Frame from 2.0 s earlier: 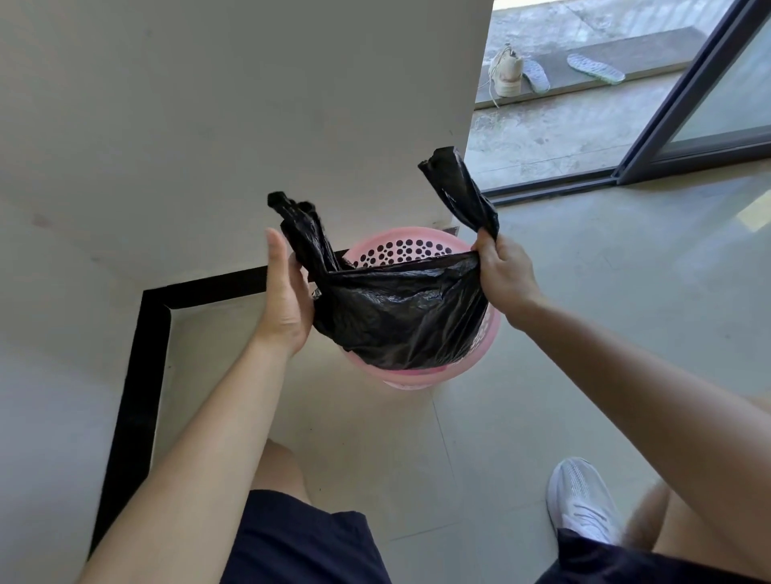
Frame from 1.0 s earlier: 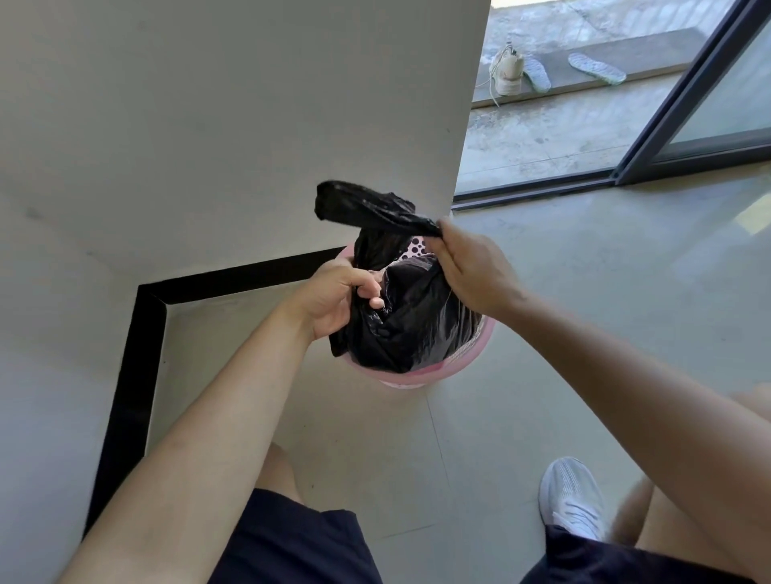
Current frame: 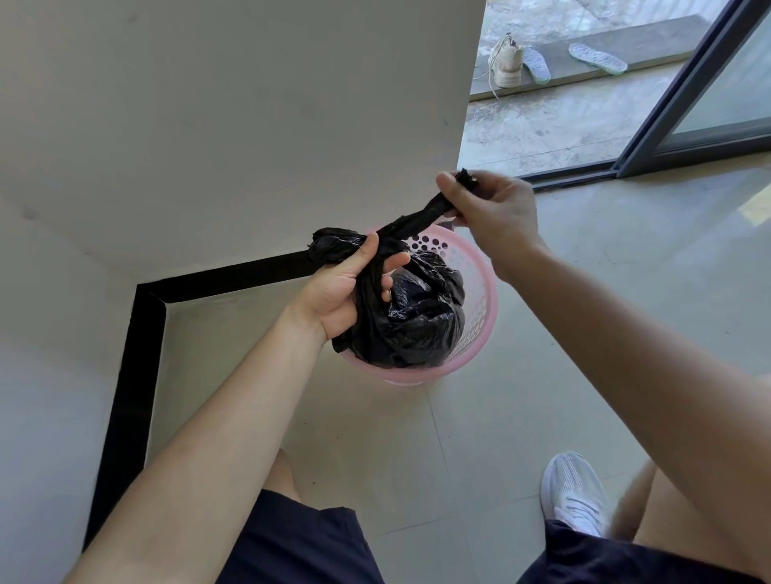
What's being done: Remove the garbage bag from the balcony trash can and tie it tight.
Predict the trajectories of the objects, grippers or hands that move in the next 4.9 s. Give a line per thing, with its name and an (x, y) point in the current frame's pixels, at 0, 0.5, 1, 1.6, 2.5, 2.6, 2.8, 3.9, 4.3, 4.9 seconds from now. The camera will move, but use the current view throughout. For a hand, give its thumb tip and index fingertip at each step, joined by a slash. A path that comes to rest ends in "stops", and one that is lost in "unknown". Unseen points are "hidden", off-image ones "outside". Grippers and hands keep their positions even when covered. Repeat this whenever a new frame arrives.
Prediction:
filled black garbage bag: (407, 313) (390, 309) (401, 322) (398, 328) (405, 323) (406, 309) (407, 314) (387, 318) (402, 312) (384, 299)
left hand: (380, 238)/(401, 254) (356, 250)/(362, 249) (370, 263)/(378, 275) (343, 261)/(343, 271) (323, 291)/(317, 291) (304, 307)/(297, 305) (309, 294)/(305, 298) (347, 230)/(337, 227) (388, 277)/(364, 263) (439, 273)/(446, 269)
right hand: (441, 179)/(443, 185) (411, 305)/(411, 301) (409, 281)/(403, 282) (417, 317)/(416, 328) (513, 267)/(512, 264) (533, 283)/(534, 276) (543, 291)/(544, 284) (418, 290)/(422, 277) (444, 267)/(438, 277) (432, 307)/(425, 302)

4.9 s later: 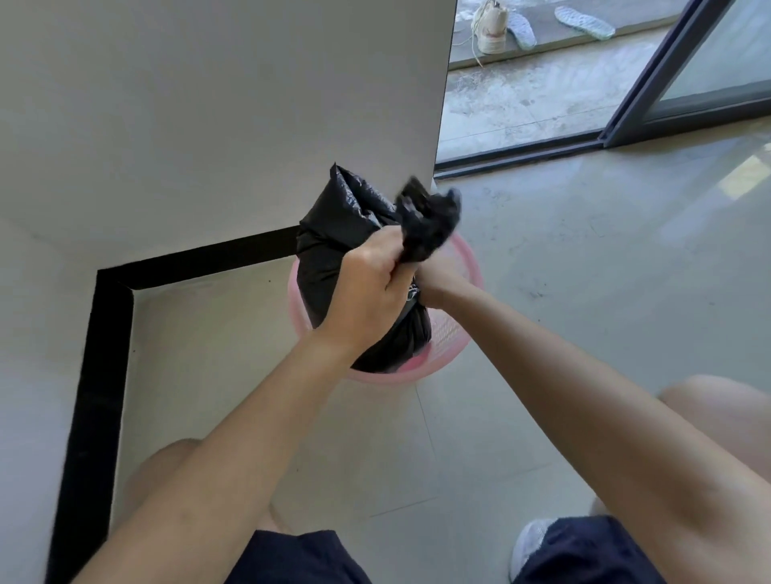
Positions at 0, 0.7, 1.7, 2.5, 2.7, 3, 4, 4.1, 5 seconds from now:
filled black garbage bag: (359, 277) (400, 323) (398, 321) (397, 319) (403, 318) (405, 310) (381, 314) (380, 313) (387, 312)
left hand: (416, 244)/(423, 239) (387, 273)/(384, 269) (373, 268)/(379, 272) (358, 260)/(374, 257) (358, 260)/(382, 257) (382, 278)/(352, 278) (373, 282)/(371, 274) (369, 277)/(363, 272) (358, 269)/(353, 262)
right hand: (413, 284)/(406, 279) (392, 266)/(407, 279) (388, 280)/(400, 294) (423, 201)/(418, 214) (420, 209)/(429, 218) (421, 205)/(434, 215) (394, 291)/(374, 269) (393, 287)/(376, 258) (376, 283)/(378, 274)

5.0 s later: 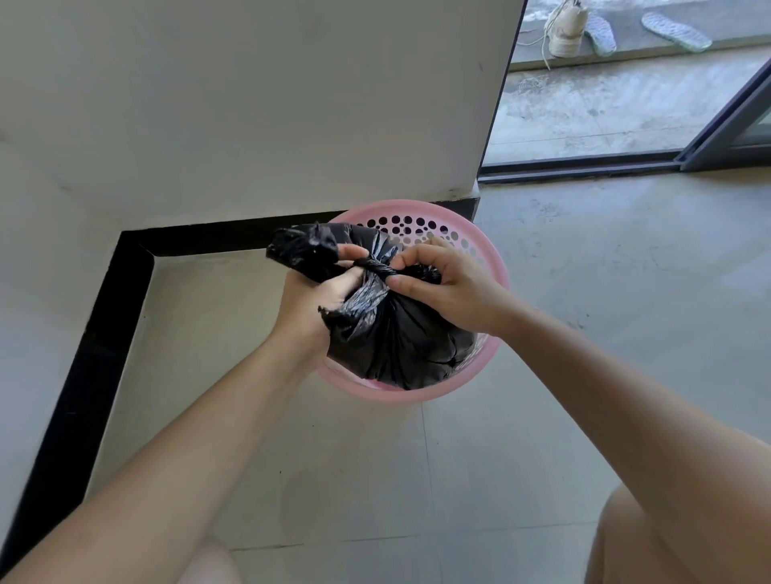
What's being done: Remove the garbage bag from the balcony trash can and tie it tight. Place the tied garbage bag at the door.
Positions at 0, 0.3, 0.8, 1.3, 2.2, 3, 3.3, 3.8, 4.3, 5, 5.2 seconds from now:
filled black garbage bag: (395, 319) (396, 316) (396, 309) (392, 301) (389, 310) hidden hidden hidden hidden hidden hidden
left hand: (369, 265)/(364, 256) (363, 267)/(368, 241) (372, 270)/(347, 261) (333, 241)/(349, 232) (369, 277)/(345, 231) unknown
right hand: (388, 283)/(391, 274) (386, 284)/(391, 267) (401, 267)/(389, 261) (398, 260)/(407, 256) (404, 267)/(410, 267) unknown

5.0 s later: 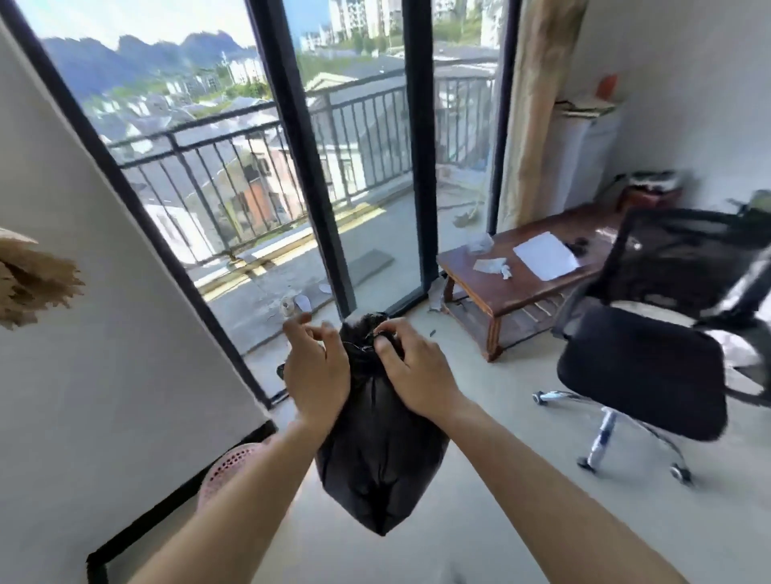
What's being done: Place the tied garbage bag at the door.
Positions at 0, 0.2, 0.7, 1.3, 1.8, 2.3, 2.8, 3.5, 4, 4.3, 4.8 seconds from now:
filled black garbage bag: (378, 431) (581, 374) outside hidden hidden hidden hidden hidden hidden hidden hidden
left hand: (321, 322)/(306, 315) (552, 275)/(535, 266) outside unknown
right hand: (379, 337)/(377, 332) (609, 304)/(604, 296) outside unknown

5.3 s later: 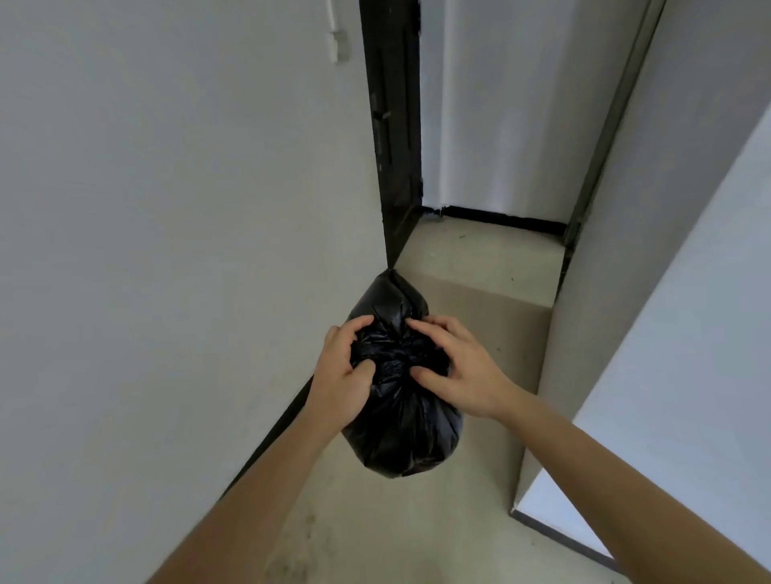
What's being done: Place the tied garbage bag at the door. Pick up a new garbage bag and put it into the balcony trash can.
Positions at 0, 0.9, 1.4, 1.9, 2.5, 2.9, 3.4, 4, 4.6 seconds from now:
filled black garbage bag: (398, 385) (382, 204) (380, 218) (384, 304) (376, 310) (376, 315) (376, 315) hidden hidden
left hand: (363, 362)/(371, 318) (365, 204)/(364, 189) (367, 218)/(366, 215) (375, 302)/(374, 302) (367, 309)/(361, 309) (354, 229)/(345, 227) (305, 171)/(286, 167) (259, 286)/(226, 302) outside
right hand: (414, 368)/(410, 320) (389, 200)/(385, 194) (388, 213)/(385, 210) (390, 299)/(387, 298) (387, 303)/(384, 299) (370, 219)/(368, 213) (309, 166)/(296, 155) (194, 270)/(143, 270) outside

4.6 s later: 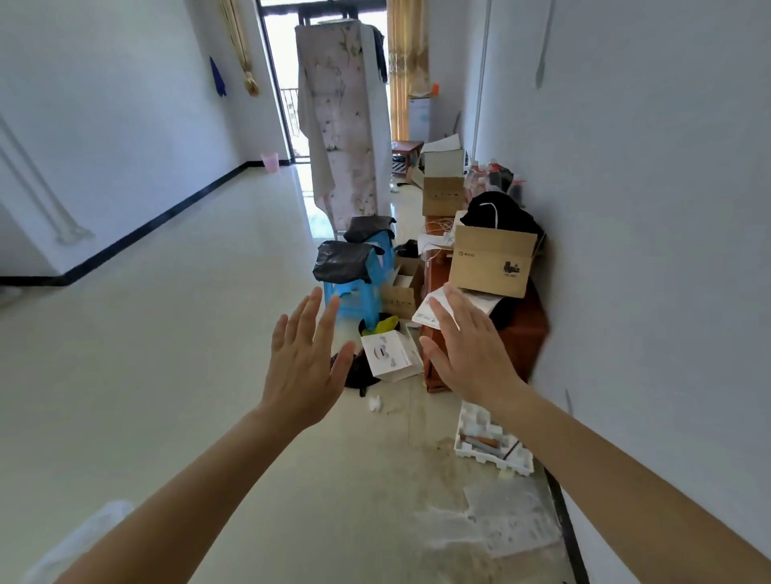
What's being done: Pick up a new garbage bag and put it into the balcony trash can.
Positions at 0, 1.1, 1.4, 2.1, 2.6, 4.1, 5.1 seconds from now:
empty black garbage bag: (346, 261) (346, 261) (346, 261) (346, 261) (345, 255) (241, 175) (259, 153)
left hand: (349, 341)/(334, 301) (290, 202)/(289, 197) (295, 183)/(292, 182) (343, 206)/(348, 205) (352, 253)/(363, 249) (226, 162)/(226, 159) (250, 144)/(248, 144)
right hand: (425, 336)/(434, 298) (326, 208)/(335, 202) (327, 194)/(335, 190) (359, 217)/(369, 219) (361, 260)/(370, 265) (247, 160)/(243, 160) (260, 133)/(260, 131)

